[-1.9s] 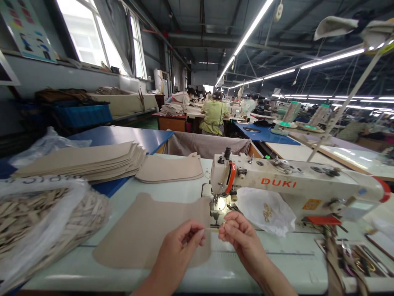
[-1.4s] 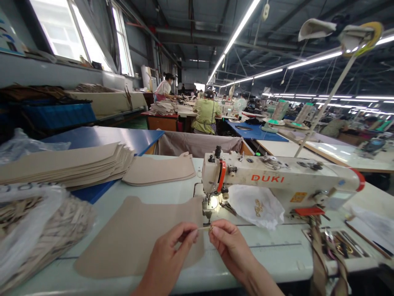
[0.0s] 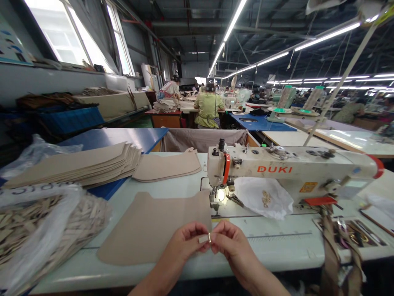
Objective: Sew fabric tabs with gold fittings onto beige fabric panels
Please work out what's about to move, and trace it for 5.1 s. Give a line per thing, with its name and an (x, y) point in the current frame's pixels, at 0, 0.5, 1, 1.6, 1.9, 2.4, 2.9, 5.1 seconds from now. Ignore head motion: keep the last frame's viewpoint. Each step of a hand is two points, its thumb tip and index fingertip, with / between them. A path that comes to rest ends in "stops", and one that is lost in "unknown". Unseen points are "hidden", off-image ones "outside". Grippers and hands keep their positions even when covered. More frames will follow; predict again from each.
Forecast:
small beige fabric tab: (204, 238) (203, 243) (205, 244) (206, 240) (208, 238) (211, 234) (212, 238) hidden
left hand: (212, 238)/(208, 238) (211, 242)/(208, 238) (208, 242)/(209, 241) (203, 242)/(206, 243) (205, 240)/(209, 241) (212, 239)/(209, 238) (207, 240)/(208, 240) unknown
right hand: (209, 238)/(213, 241) (208, 240)/(211, 243) (208, 240)/(211, 246) (210, 247)/(208, 252) (215, 240)/(215, 247) (217, 237)/(215, 244) (218, 239)/(215, 237) unknown

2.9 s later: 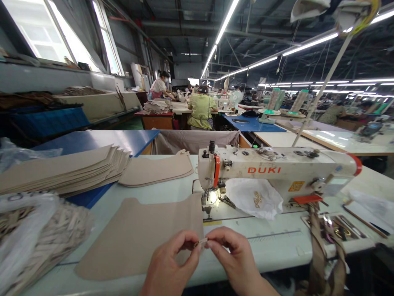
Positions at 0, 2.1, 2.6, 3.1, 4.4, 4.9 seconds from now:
beige fabric panel: (142, 235) hidden hidden (145, 234) (145, 246) (145, 246)

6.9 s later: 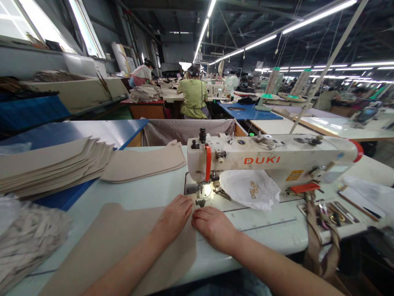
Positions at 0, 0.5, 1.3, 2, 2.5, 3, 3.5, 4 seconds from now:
beige fabric panel: (129, 247) (129, 248) (129, 248) (131, 246) (127, 248) (145, 229) (150, 223) (148, 224)
left hand: (193, 205)/(194, 210) (193, 205)/(194, 210) (193, 204)/(195, 210) (193, 206)/(194, 211) (191, 205)/(195, 208) (198, 198)/(202, 199) (200, 192)/(203, 194) (200, 192)/(203, 195)
right hand: (193, 226)/(193, 228) (193, 226)/(193, 228) (194, 228)/(193, 226) (193, 227)/(193, 225) (193, 216)/(193, 214) (200, 210)/(201, 207) (202, 202)/(201, 200) (202, 201)/(201, 200)

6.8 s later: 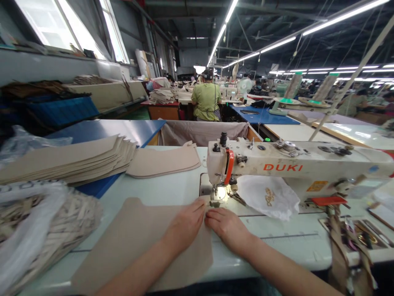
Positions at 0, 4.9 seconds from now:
beige fabric panel: (149, 245) (158, 229)
left hand: (201, 216)/(209, 210) outside/(3, 240)

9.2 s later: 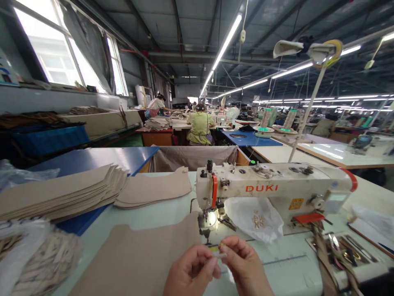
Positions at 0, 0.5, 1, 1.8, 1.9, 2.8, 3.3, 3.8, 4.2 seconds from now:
small beige fabric tab: (200, 240) (210, 253) (212, 258) (203, 259) (204, 262) (198, 268) (203, 267) (203, 264) (204, 264)
gold metal ring fitting: (222, 249) (215, 250) (215, 254) (208, 260) (209, 263) (202, 266) (207, 264) stops
right hand: (222, 250)/(224, 246) (218, 256)/(216, 252) (218, 255)/(213, 257) (208, 260)/(212, 262) (207, 262)/(211, 262) (207, 276)/(206, 273) (209, 267)/(209, 274) (206, 263)/(209, 267) (207, 263)/(205, 268)

